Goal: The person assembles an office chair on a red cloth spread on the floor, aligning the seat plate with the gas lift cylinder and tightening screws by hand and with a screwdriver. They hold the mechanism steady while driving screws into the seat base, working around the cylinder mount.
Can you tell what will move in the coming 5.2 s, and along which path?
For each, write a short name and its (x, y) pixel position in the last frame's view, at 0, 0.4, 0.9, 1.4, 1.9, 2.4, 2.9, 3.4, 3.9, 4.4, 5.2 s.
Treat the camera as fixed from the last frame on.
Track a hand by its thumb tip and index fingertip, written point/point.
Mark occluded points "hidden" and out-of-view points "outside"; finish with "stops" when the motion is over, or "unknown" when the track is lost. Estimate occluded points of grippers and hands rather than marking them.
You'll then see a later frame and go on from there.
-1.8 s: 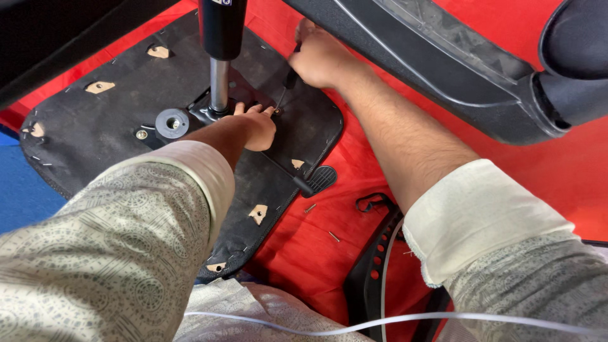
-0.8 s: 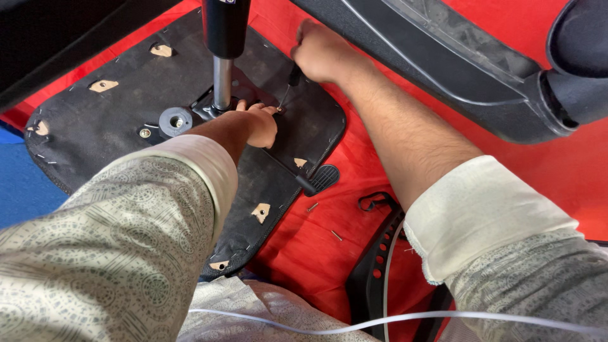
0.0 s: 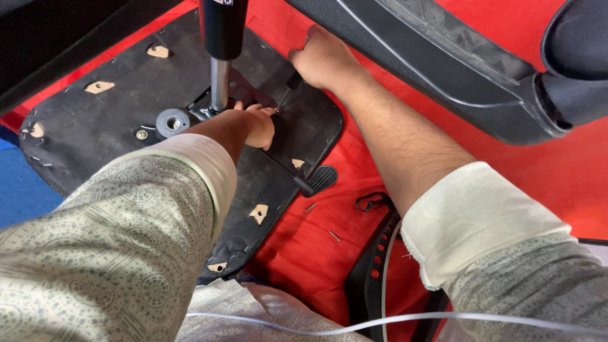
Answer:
black-handled screwdriver: (295, 80) (292, 78) (294, 77) (294, 80) (293, 82) (293, 80) (291, 75) (294, 67) stops
left hand: (264, 148)/(272, 138) (265, 148)/(273, 140) (250, 144)/(266, 150) (245, 136)/(255, 135) (257, 142)/(267, 134) (258, 142)/(268, 132) (288, 87)/(283, 71) (307, 81)/(307, 64) (304, 84)/(301, 66) (305, 81)/(307, 69) (301, 84)/(300, 67)

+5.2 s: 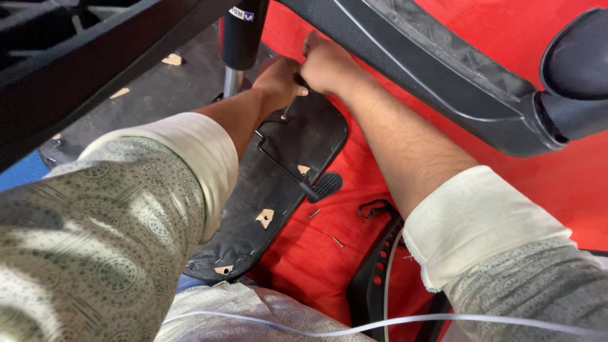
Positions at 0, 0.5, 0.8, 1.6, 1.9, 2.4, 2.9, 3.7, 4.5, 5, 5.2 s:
black-handled screwdriver: (300, 80) (299, 85) (301, 84) (297, 89) (297, 94) (298, 95) (299, 96) (298, 93) stops
left hand: (304, 95)/(304, 80) (304, 99)/(304, 88) (300, 97)/(301, 85) (264, 147)/(278, 142) (269, 157)/(275, 146) (268, 163)/(276, 136) (268, 164)/(278, 128) (265, 161)/(275, 128) (268, 153)/(275, 133) (270, 158)/(278, 132) (272, 157)/(278, 131)

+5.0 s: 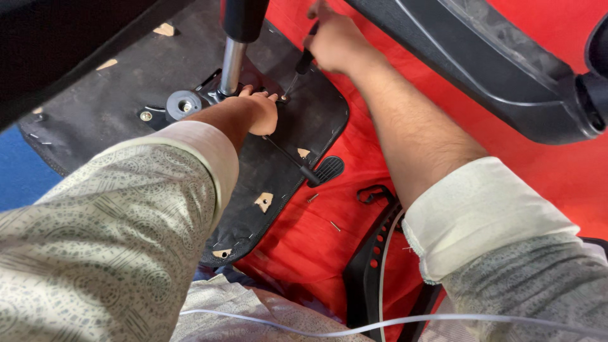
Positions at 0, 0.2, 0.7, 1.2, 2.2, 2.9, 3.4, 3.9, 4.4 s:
left hand: (266, 136)/(274, 108) (267, 135)/(275, 107) (267, 138)/(275, 110) (267, 138)/(276, 110) (263, 122)/(279, 98) (262, 122)/(269, 118) (264, 122)/(269, 119) (262, 121)/(268, 118) (266, 119)/(276, 115)
right hand: (309, 42)/(315, 21) (306, 43)/(320, 34) (316, 39)/(329, 42) (304, 37)/(318, 31) (319, 40)/(328, 37) (323, 44)/(328, 32) (322, 38)/(326, 30) (319, 40)/(330, 27) (313, 34)/(328, 28)

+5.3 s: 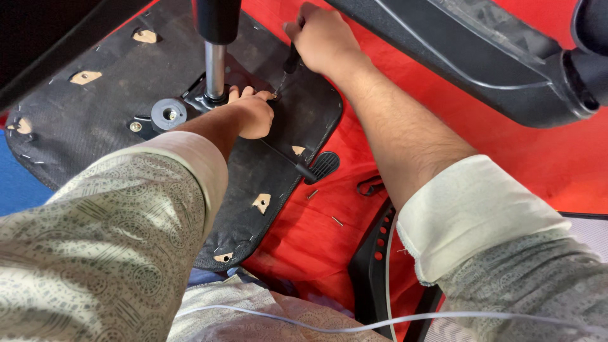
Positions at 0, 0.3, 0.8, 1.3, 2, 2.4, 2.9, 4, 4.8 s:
left hand: (254, 126)/(265, 124) (257, 126)/(270, 122) (255, 126)/(266, 126) (263, 127)/(270, 128) (264, 127)/(272, 127) (263, 127)/(272, 127) (265, 80)/(265, 67) (306, 68)/(305, 55) (306, 71)/(307, 51)
right hand: (291, 29)/(303, 29) (293, 30)/(299, 10) (286, 32)/(292, 15) (289, 34)/(297, 21) (296, 31)/(301, 33) (298, 34)/(303, 20) (299, 31)/(305, 17) (298, 52)/(310, 32) (303, 48)/(309, 29)

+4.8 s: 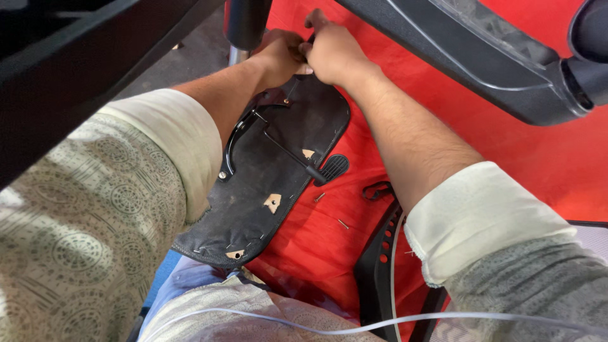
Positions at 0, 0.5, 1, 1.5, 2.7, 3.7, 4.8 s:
left hand: (312, 70)/(312, 51) (316, 69)/(313, 53) (314, 69)/(305, 49) (310, 72)/(305, 51) (300, 64)/(305, 54) (298, 76)/(296, 57) (292, 81)/(307, 52)

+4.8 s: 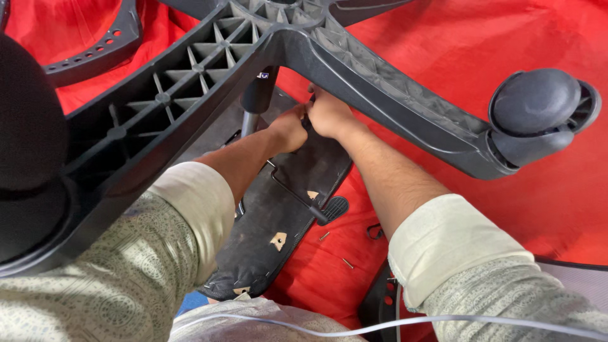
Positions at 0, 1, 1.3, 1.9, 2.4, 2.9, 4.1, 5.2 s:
black-handled screwdriver: (306, 121) (310, 119) (306, 117) (301, 113) (300, 115) (304, 115) (303, 108) (304, 107)
left hand: (298, 130)/(311, 109) (291, 136)/(312, 131) (299, 142)/(316, 127) (305, 142)/(310, 122) (294, 138)/(306, 129) (291, 121)/(298, 103) (311, 120)/(309, 106) (309, 118)/(304, 109)
right hand: (309, 104)/(312, 92) (315, 104)/(319, 94) (306, 103)/(314, 94) (302, 97)/(305, 86) (301, 102)/(299, 84) (298, 96)/(308, 74) (305, 108)/(307, 92) (302, 102)/(311, 93)

